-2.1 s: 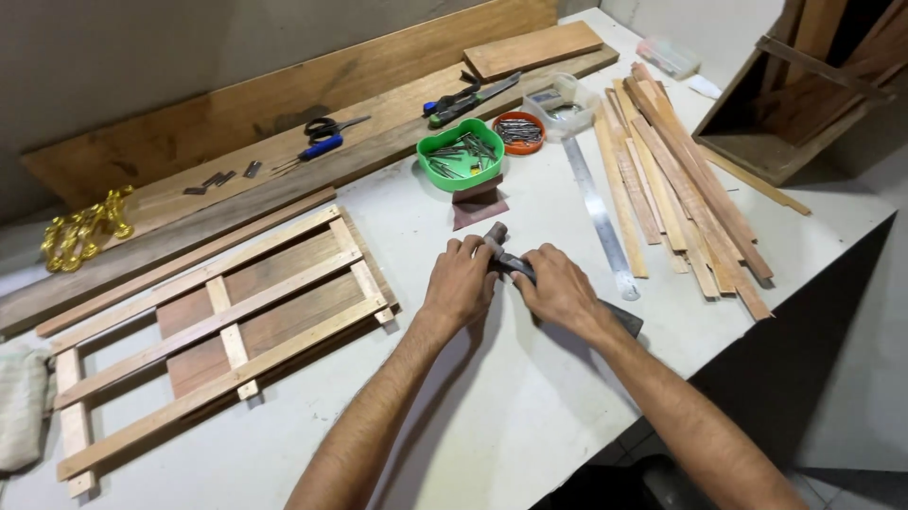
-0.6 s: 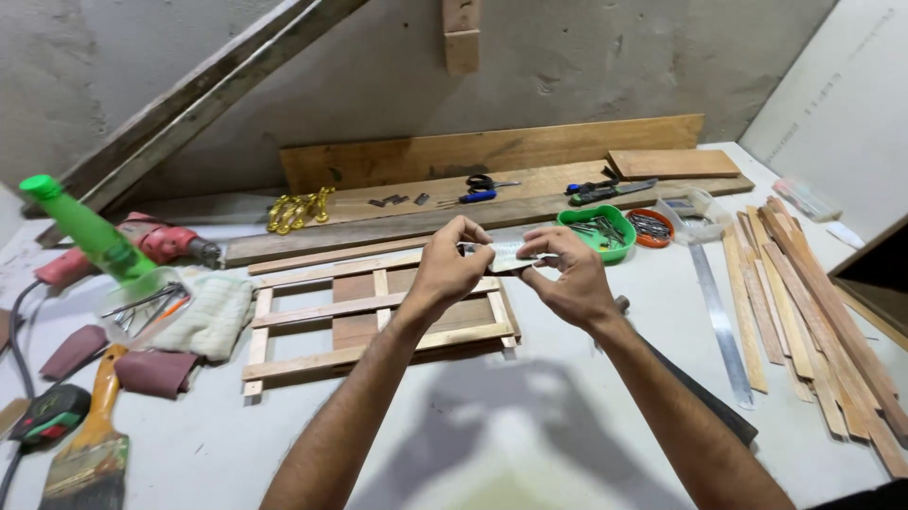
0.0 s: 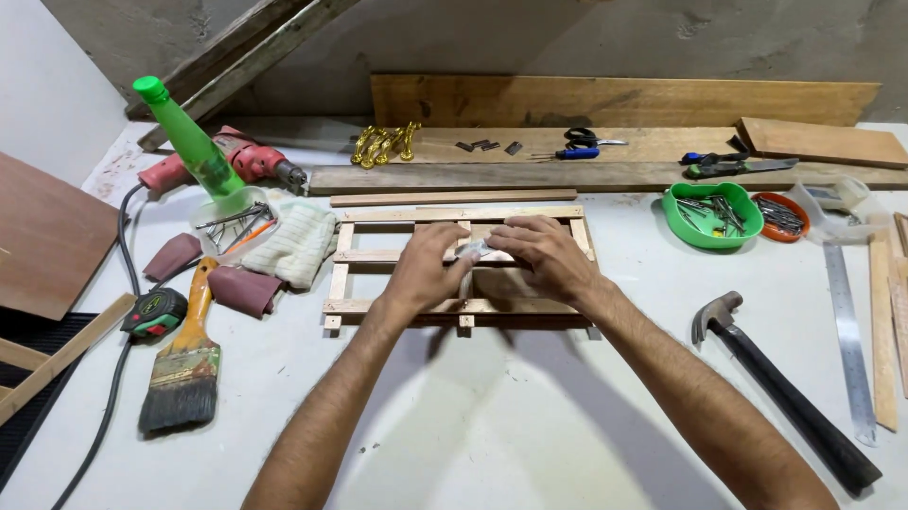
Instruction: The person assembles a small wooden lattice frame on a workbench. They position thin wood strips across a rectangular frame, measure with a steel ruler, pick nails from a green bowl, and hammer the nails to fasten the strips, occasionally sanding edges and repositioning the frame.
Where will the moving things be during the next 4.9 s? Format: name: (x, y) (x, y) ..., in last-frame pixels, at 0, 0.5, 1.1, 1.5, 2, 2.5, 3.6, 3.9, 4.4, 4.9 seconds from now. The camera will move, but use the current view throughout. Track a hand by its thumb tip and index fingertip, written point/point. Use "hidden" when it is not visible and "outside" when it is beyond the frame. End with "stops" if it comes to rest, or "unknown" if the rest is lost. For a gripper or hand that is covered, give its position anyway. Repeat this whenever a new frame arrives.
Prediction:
wooden lattice frame: (464, 262) (456, 256) (458, 259) (472, 261) (479, 257) (510, 262) stops
folded sandpaper with printed backing: (475, 251) (472, 250) (487, 257) (521, 260) (430, 256) (513, 258) (504, 266) (511, 260) stops
left hand: (476, 259)/(468, 235) (448, 272)/(461, 251) (463, 279)/(480, 258) (491, 282)/(507, 266) (409, 276)/(421, 261) (491, 281)/(498, 265) (489, 285)/(494, 271) (499, 280)/(504, 258) (480, 275)/(499, 253) (494, 279)/(501, 261)
right hand: (508, 250)/(488, 238) (486, 281)/(474, 249) (520, 277)/(490, 255) (540, 296)/(527, 259) (460, 273)/(437, 257) (554, 281)/(520, 257) (526, 293)/(510, 267) (532, 287)/(512, 259) (535, 275)/(509, 254) (535, 288)/(511, 263)

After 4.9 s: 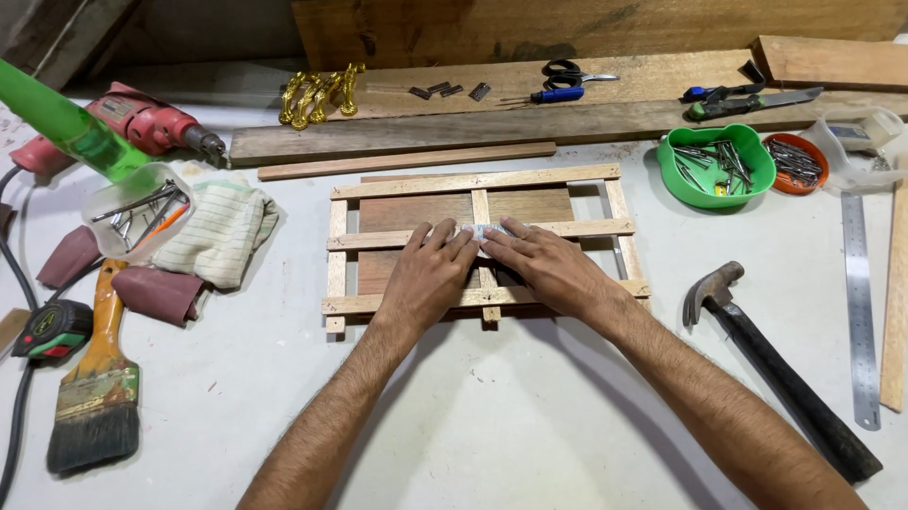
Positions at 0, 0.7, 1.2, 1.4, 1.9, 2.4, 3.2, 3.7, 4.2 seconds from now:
folded sandpaper with printed backing: (481, 235) (476, 231) (497, 206) (502, 206) (579, 279) (754, 242) (773, 272) (774, 263) (774, 263)
left hand: (465, 262)/(473, 240) (459, 257)/(471, 238) (478, 184)/(480, 182) (473, 177)/(477, 174) (626, 231)/(583, 240) (771, 233)/(756, 219) (795, 257)/(808, 224) (626, 216)/(624, 189) (447, 254)/(438, 232)
right hand: (514, 270)/(484, 243) (513, 263)/(479, 237) (507, 203)/(487, 181) (540, 192)/(504, 182) (613, 305)/(594, 303) (809, 258)/(802, 273) (808, 266)/(822, 265) (640, 250)/(650, 241) (522, 254)/(521, 233)

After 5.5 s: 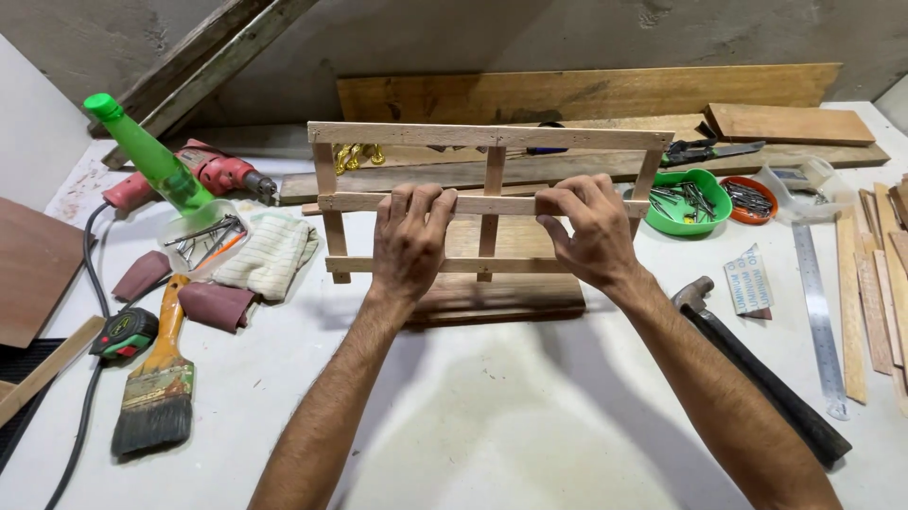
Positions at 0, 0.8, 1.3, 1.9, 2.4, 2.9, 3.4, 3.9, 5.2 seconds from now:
wooden lattice frame: (491, 205) (455, 257) (456, 264) (464, 261) (439, 248) stops
left hand: (451, 211)/(447, 193) (414, 263)/(411, 250) (420, 267)/(415, 252) (460, 261)/(452, 240) (626, 255)/(622, 236) (841, 327)/(850, 308) (882, 352)/(886, 332) (904, 370)/outside (726, 258)/(748, 231)
right hand: (540, 220)/(542, 202) (488, 258)/(485, 246) (490, 260)/(488, 245) (538, 267)/(537, 247) (700, 285)/(704, 270) (904, 349)/outside outside outside (736, 279)/(744, 262)

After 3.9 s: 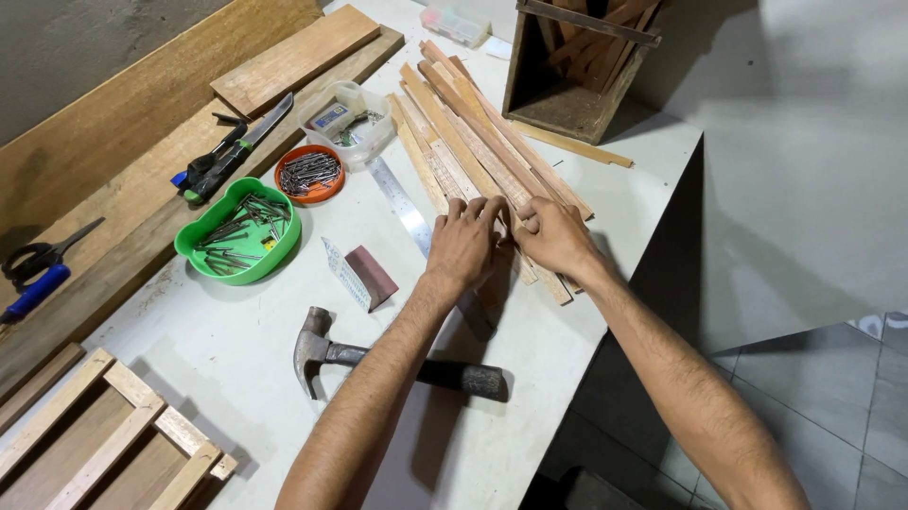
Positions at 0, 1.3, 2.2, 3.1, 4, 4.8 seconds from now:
wooden lattice frame: (85, 465) (85, 465) outside outside outside outside
brown wooden base board: (113, 475) (113, 475) outside outside outside outside
long reddish wood strip: (38, 387) (38, 387) (38, 387) (38, 387) (22, 455) (15, 472)
pale thin wood strip: (485, 159) (451, 164) stops
left hand: (501, 247)/(498, 200) (222, 385)/(206, 346) outside outside outside outside
right hand: (528, 240)/(526, 221) (249, 400)/(241, 375) (129, 479)/(131, 385) outside/(97, 485) (26, 429)/(35, 408) (36, 428)/(27, 416)

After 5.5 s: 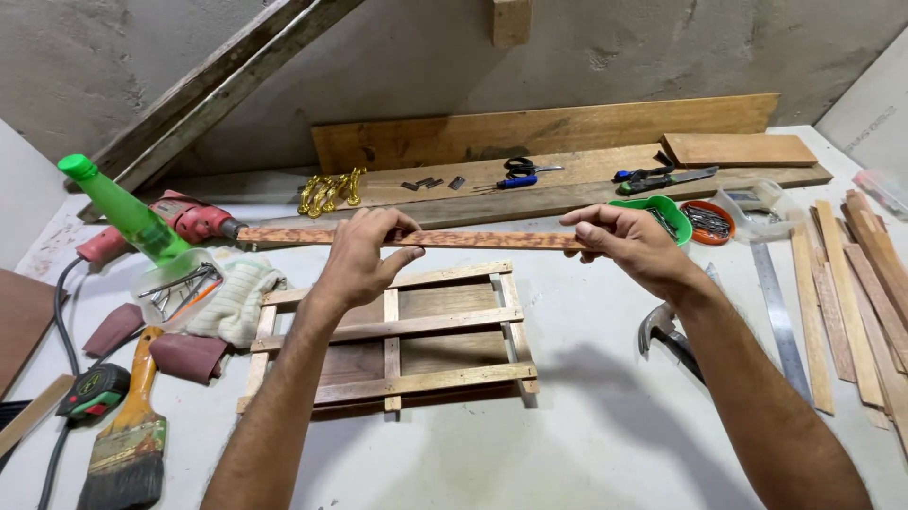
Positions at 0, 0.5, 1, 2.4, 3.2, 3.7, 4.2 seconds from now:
wooden lattice frame: (392, 329) (392, 329) (392, 329) (390, 329) (425, 319) (410, 321) (420, 316)
long reddish wood strip: (423, 239) (406, 256) (371, 231) (379, 251) stops
left hand: (426, 255)/(415, 239) (403, 262)/(391, 269) (392, 239)/(387, 224) (377, 341)/(373, 325) (418, 323)/(415, 311) (385, 330)/(373, 305) (303, 327)/(284, 346)
right hand: (584, 227)/(566, 224) (573, 215)/(566, 235) (478, 230)/(468, 214) (523, 306)/(538, 266) (554, 295)/(560, 277) (509, 290)/(514, 268) (481, 327)/(495, 322)

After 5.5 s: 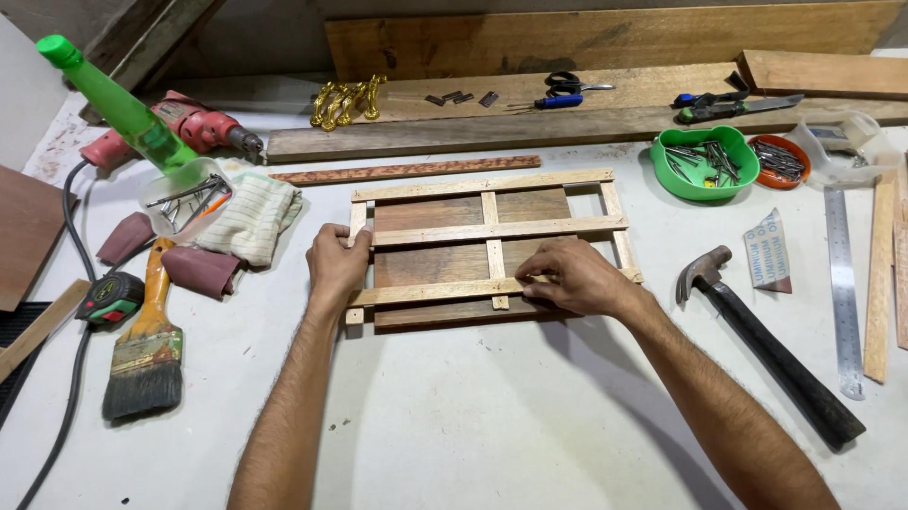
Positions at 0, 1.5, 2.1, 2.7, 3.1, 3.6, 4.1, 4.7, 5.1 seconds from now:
wooden lattice frame: (492, 234) (479, 231) (443, 241) stops
small metal nail: hidden hidden hidden hidden hidden hidden hidden (847, 174) (776, 165)
left hand: (367, 234)/(351, 238) (481, 240)/(476, 221) (596, 204)/(597, 177) (763, 161)/(762, 145) (764, 155)/(767, 135) (762, 153)/(775, 142) (768, 156)/(772, 146) (844, 177)/(833, 169) (789, 169)/(777, 159)
right hand: (526, 293)/(522, 279) (630, 265)/(637, 248) (740, 243)/(744, 229) (814, 166)/(806, 161) (776, 172)/(788, 170) (787, 172)/(795, 166) (807, 166)/(799, 167) (851, 183)/(853, 171) (724, 315)/(743, 296)

